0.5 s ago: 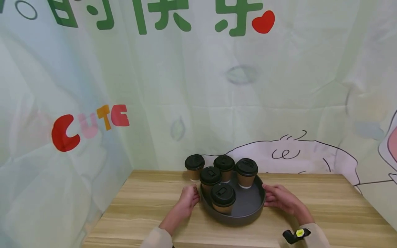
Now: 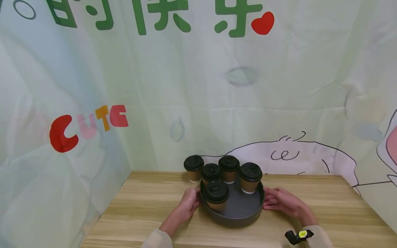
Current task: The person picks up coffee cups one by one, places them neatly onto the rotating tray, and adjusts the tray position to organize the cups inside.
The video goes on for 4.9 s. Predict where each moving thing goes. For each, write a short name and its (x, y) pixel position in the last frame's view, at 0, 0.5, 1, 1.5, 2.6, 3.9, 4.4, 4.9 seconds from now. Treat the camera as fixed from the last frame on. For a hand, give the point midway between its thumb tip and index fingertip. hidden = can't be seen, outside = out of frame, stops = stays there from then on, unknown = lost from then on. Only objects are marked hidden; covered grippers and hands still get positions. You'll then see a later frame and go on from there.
brown paper coffee cup with black lid: (194, 168) (194, 168) (194, 168) (194, 168) (194, 168) (193, 168) (179, 159) (217, 184)
left hand: (195, 188) (196, 189) (196, 189) (194, 189) (179, 172) (187, 162) (174, 152) (213, 176)

